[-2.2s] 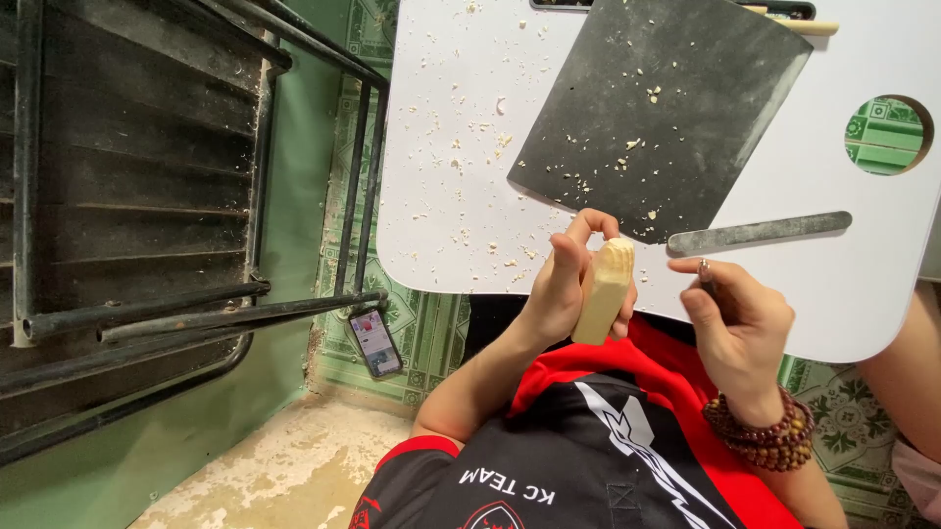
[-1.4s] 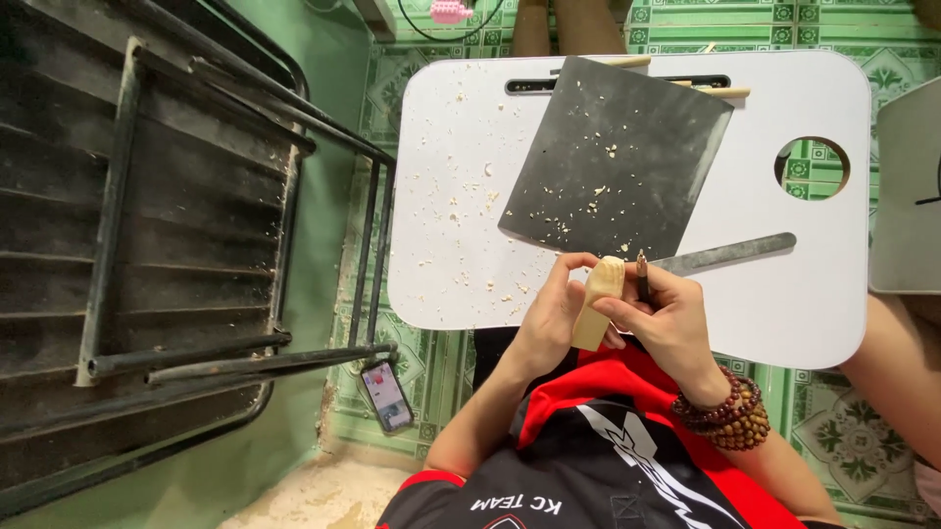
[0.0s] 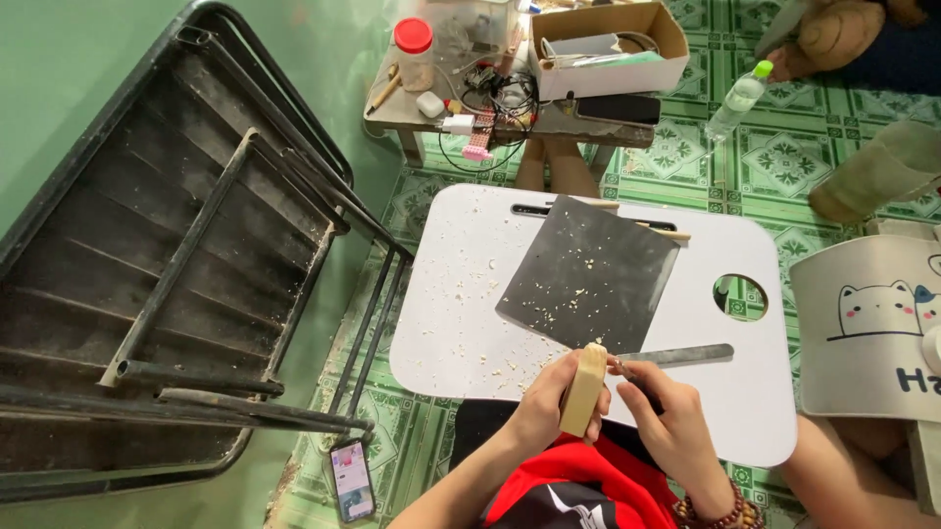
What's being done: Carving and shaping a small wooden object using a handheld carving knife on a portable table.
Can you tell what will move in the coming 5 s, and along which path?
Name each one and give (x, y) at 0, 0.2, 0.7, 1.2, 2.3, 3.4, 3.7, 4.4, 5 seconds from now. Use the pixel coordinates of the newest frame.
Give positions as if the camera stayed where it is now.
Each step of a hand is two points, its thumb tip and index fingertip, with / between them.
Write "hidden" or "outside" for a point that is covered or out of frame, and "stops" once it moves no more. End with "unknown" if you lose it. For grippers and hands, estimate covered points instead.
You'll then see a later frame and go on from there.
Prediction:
dark-handled carving knife: (638, 382) (644, 394) (637, 395) (611, 383) (597, 388) stops
left hand: (573, 355)/(611, 365) (559, 354)/(600, 359) (563, 359)/(595, 360) (576, 379)/(589, 360) (604, 383)/(587, 374) (611, 387)/(588, 377) (610, 382)/(588, 380) (611, 384)/(587, 376) (609, 385)/(589, 369)

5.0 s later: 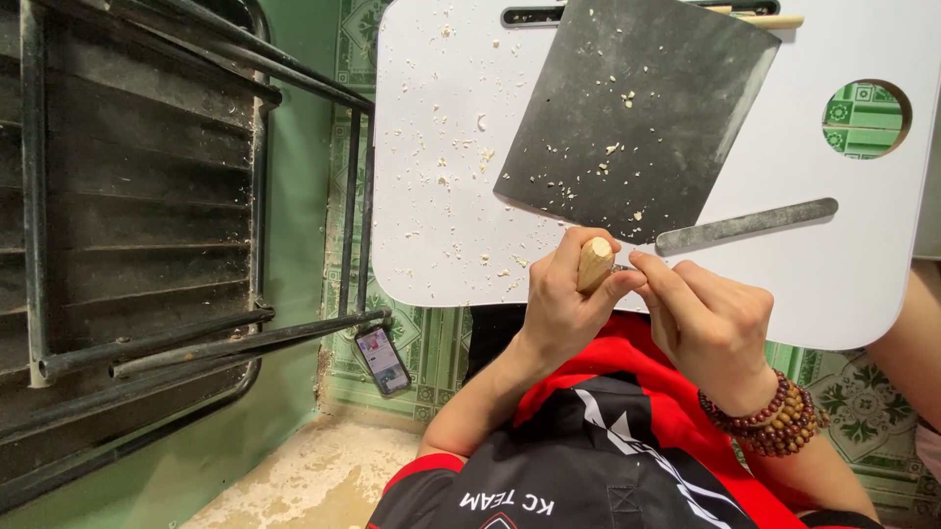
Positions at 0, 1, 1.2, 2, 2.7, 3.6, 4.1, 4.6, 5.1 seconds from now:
small pale wooden carving block: (594, 264) (585, 263) (587, 265) (595, 258) (578, 290) (599, 288) (605, 275) (595, 270) (592, 271)
dark-handled carving knife: (625, 267) (678, 274) (655, 282) (645, 288) (674, 280) (667, 277) (645, 279) (632, 274) (627, 271)
left hand: (643, 279)/(613, 253) (617, 275)/(614, 237) (605, 269)/(617, 226) (624, 279)/(599, 209) (558, 252)/(625, 244) (591, 272)/(625, 250) (650, 298)/(637, 268) (647, 287)/(619, 271) (646, 282)/(611, 280)
right hand: (640, 267)/(639, 256) (650, 269)/(641, 259) (633, 282)/(628, 267) (604, 298)/(615, 272) (667, 282)/(647, 284) (664, 289)/(658, 268) (662, 280)/(657, 265) (648, 275)/(646, 259) (643, 269)/(642, 258)

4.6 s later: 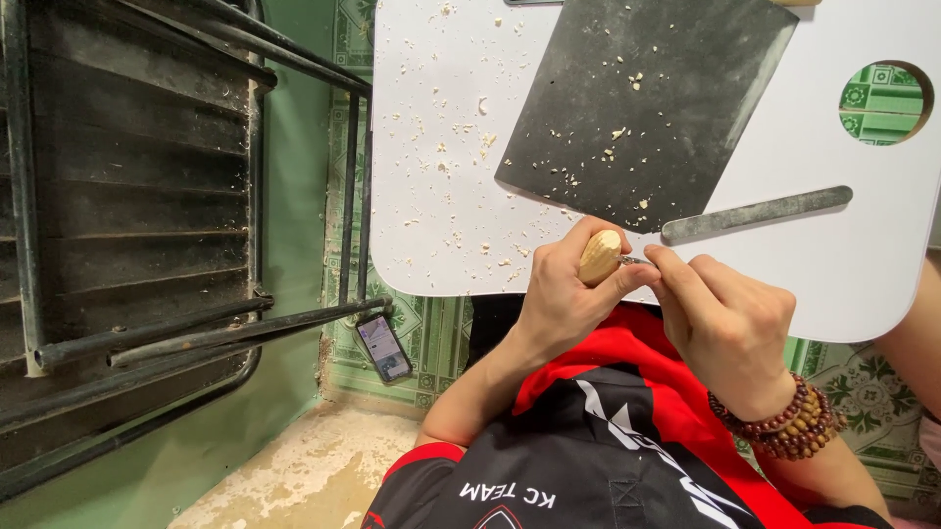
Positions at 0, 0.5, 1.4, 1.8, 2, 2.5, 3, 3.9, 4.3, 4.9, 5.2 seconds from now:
dark-handled carving knife: (637, 262) (631, 258) (629, 261) (625, 260) (622, 256) (624, 258) (624, 247) (630, 265) (636, 270) (639, 265) (638, 273)
left hand: (653, 275)/(623, 258) (652, 270)/(615, 267) (648, 276)/(613, 250) (642, 274)/(607, 252) (641, 271)/(607, 255) (645, 275)/(602, 237) (641, 263)/(603, 246) (646, 285)/(605, 247) (650, 291)/(609, 257) (655, 281)/(613, 265) (655, 293)/(615, 258)
right hand: (654, 262)/(652, 245) (648, 257)/(648, 245) (639, 261)/(643, 247) (635, 257)/(643, 244) (635, 255)/(640, 244) (635, 257)/(638, 244) (635, 247)/(639, 239) (634, 265)/(639, 255) (640, 265)/(643, 252) (645, 257)/(653, 248) (656, 268)/(649, 254)

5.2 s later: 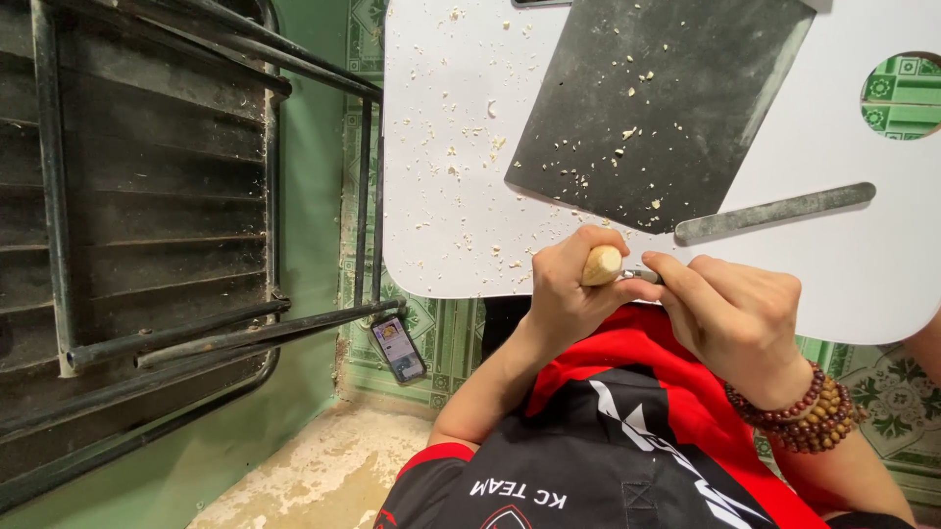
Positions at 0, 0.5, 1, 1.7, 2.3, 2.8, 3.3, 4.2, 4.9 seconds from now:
small pale wooden carving block: (601, 266) (603, 267) (601, 266) (599, 272) (604, 273) (603, 276) (602, 274) (601, 273) (573, 287)
dark-handled carving knife: (643, 275) (641, 277) (640, 273) (639, 280) (642, 283) (640, 287) (642, 283) (647, 278) (760, 253)
left hand: (659, 295)/(619, 260) (658, 297)/(618, 262) (656, 283)/(616, 263) (656, 295)/(618, 272) (661, 300)/(622, 272) (661, 302)/(622, 278) (659, 301)/(619, 279) (658, 301)/(620, 275) (520, 211)/(606, 255)
right hand: (661, 269)/(654, 255) (654, 272)/(654, 259) (650, 261)/(657, 250) (654, 278)/(653, 264) (658, 281)/(655, 265) (661, 291)/(651, 260) (654, 277)/(656, 259) (663, 283)/(650, 259) (742, 252)/(733, 228)

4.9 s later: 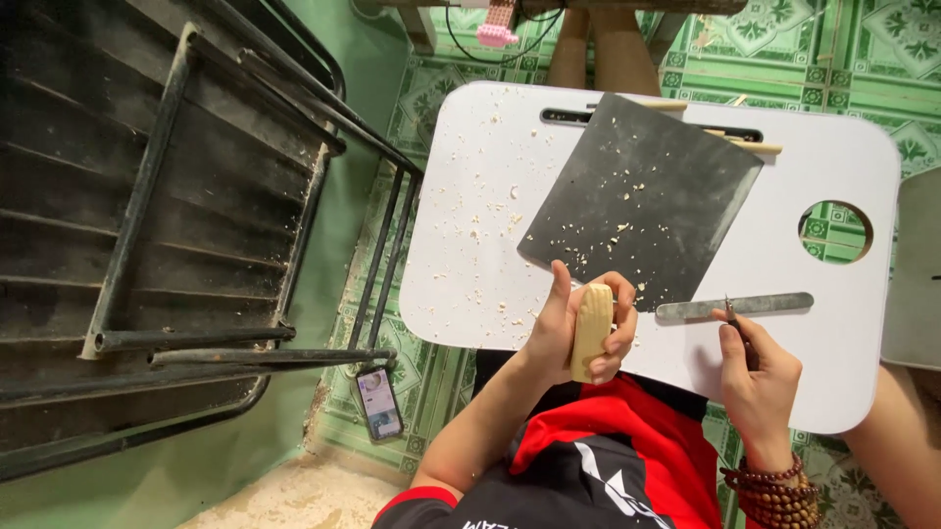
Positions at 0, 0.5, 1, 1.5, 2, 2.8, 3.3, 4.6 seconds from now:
small pale wooden carving block: (591, 332) (597, 333) (599, 335) (601, 335) (600, 335) (603, 334) (604, 331) (613, 312)
dark-handled carving knife: (741, 335) (735, 333) (738, 337) (734, 338) (733, 337) (733, 335) (734, 333) (638, 322)
left hand: (553, 263)/(622, 308) (558, 260)/(627, 307) (556, 263)/(625, 317) (560, 263)/(629, 317) (561, 262)/(627, 318) (561, 262)/(630, 319) (561, 260)/(631, 315) (652, 332)/(636, 306)
right hand: (726, 332)/(719, 311) (719, 330)/(719, 311) (723, 332)/(722, 313) (720, 332)/(719, 312) (719, 330)/(720, 312) (718, 328)/(720, 311) (718, 325)/(720, 308) (658, 329)/(657, 321)

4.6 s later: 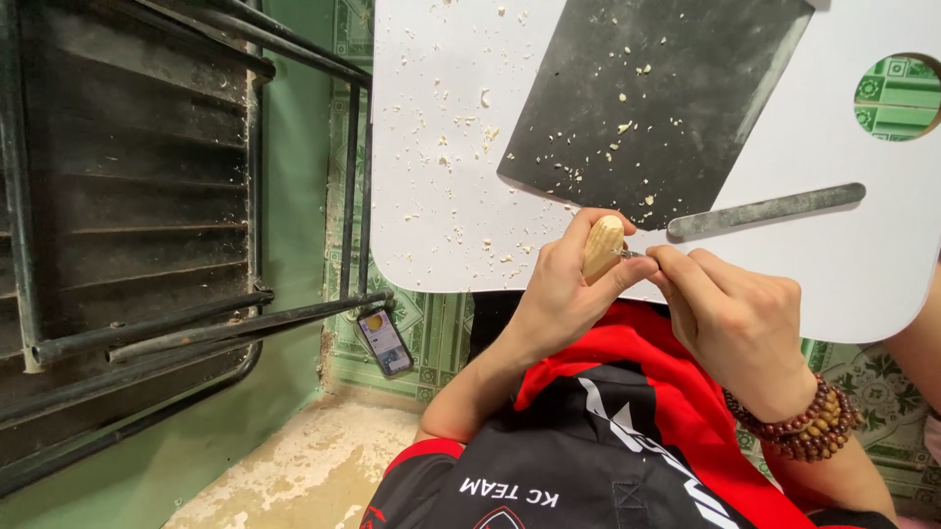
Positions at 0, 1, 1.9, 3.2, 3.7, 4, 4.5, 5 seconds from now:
right hand: (658, 260)/(657, 251) (660, 260)/(660, 253) (655, 253)/(651, 245) (655, 264)/(647, 259) (649, 247)/(652, 243) (649, 240)/(653, 233) (653, 253)/(651, 246) (648, 253)/(647, 244)

